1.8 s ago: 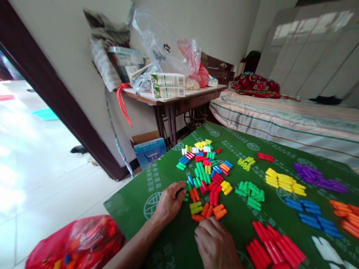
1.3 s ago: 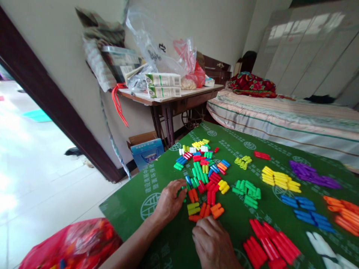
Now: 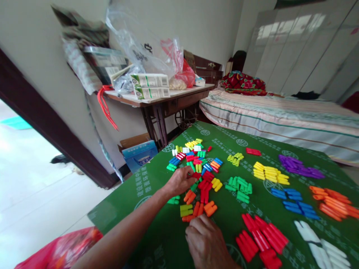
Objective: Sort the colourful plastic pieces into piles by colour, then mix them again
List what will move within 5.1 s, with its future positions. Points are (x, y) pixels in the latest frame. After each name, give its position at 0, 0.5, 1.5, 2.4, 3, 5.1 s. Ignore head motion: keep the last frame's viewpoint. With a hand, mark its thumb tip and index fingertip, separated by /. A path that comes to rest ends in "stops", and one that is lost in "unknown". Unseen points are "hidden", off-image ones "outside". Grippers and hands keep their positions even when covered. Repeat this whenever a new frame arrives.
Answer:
left hand: (195, 180)/(192, 179) (193, 171)/(189, 172) (197, 179)/(197, 178) (198, 176)/(201, 175) (188, 162)/(189, 159) (177, 151)/(178, 150)

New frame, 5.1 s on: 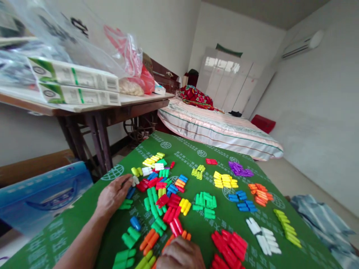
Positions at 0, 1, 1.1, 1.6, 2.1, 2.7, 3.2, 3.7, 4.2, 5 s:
short red plastic pieces: (163, 201) (161, 205) (163, 204) (201, 177) (214, 163) stops
row of short red plastic pieces: (142, 186) (142, 186) (142, 186) (142, 186) (142, 186) (142, 186) (142, 186) (142, 189) (168, 166) (209, 162)

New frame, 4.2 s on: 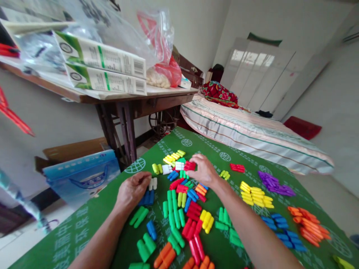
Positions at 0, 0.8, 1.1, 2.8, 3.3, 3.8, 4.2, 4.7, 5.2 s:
row of short red plastic pieces: (190, 166) (235, 166) (235, 167) hidden hidden hidden hidden hidden hidden
small bunch of red plastic pieces: (195, 211) (195, 211) (195, 211) (232, 168) (235, 168) stops
right hand: (187, 174)/(189, 166) (235, 170)/(234, 164) (214, 185)/(214, 185) (232, 174)/(227, 164) unknown

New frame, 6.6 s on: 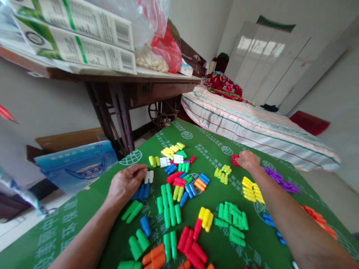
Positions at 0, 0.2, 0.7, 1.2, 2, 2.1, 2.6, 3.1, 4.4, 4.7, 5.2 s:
short red plastic piece: (192, 159) (192, 159) (192, 159) (191, 160) (210, 158) (212, 158) (227, 156) (227, 156) (227, 156) (227, 156) hidden
small red plastic pieces: hidden hidden hidden hidden (173, 163) (173, 163) (173, 163) (174, 163) (228, 156) (233, 157) hidden
short white plastic pieces: (178, 159) (178, 159) (178, 159) (178, 159) (178, 159) (178, 159) (178, 160) hidden (199, 171) (199, 166) (217, 173)
pair of blue plastic pieces: (204, 179) (204, 179) (204, 179) (204, 179) (204, 179) (204, 179) (204, 179) (204, 179) (204, 179) (204, 179) (224, 188)
right hand: (238, 160)/(240, 161) (237, 160)/(239, 160) (225, 160)/(225, 160) (190, 164)/(189, 163) (225, 158)/(226, 156) (224, 158)/(226, 156) (178, 165)/(174, 159) (178, 166)/(177, 164) (218, 151)/(220, 150) (196, 168)/(195, 162) (217, 179)/(216, 175)

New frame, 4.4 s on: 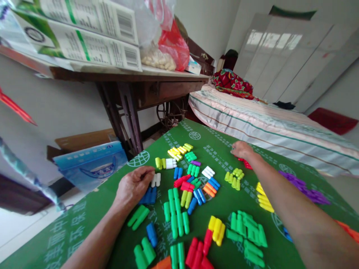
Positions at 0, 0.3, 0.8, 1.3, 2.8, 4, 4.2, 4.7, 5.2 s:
short white plastic pieces: (208, 173) (207, 168) (227, 176) outside outside outside stops
pair of blue plastic pieces: (214, 183) (214, 183) (236, 193) outside outside outside outside outside (319, 239)
left hand: (154, 173)/(155, 172) (154, 172)/(155, 170) (155, 171)/(155, 167) (156, 169)/(156, 165) outside outside outside outside outside
right hand: (229, 151)/(230, 151) (204, 171)/(203, 164) (228, 183)/(227, 178) outside outside outside outside outside (336, 255)/(326, 244)

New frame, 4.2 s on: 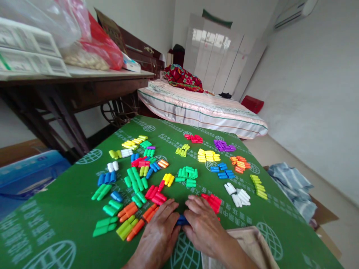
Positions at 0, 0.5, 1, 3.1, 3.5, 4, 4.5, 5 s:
pair of blue plastic pieces: (182, 220) (192, 205) (226, 170) (223, 169) stops
three yellow plastic pieces: (168, 179) (168, 179) (168, 179) (160, 176) (164, 186) (198, 155) (208, 153) (205, 160)
single red plastic cap: (162, 186) (162, 186) (162, 186) (162, 186) (165, 195) (144, 221) (172, 210) (196, 201)
left hand: (175, 224)/(182, 217) (176, 221)/(180, 217) (176, 220)/(179, 218) (164, 177)/(160, 171) (167, 188)/(164, 180) (195, 159)/(196, 155) (204, 156)/(204, 152) (174, 171)/(173, 169)
right hand: (184, 226)/(183, 218) (196, 210)/(192, 203) (229, 173)/(226, 171) (186, 247)/(181, 243) (166, 201)/(166, 204) (155, 224)/(155, 219) unknown

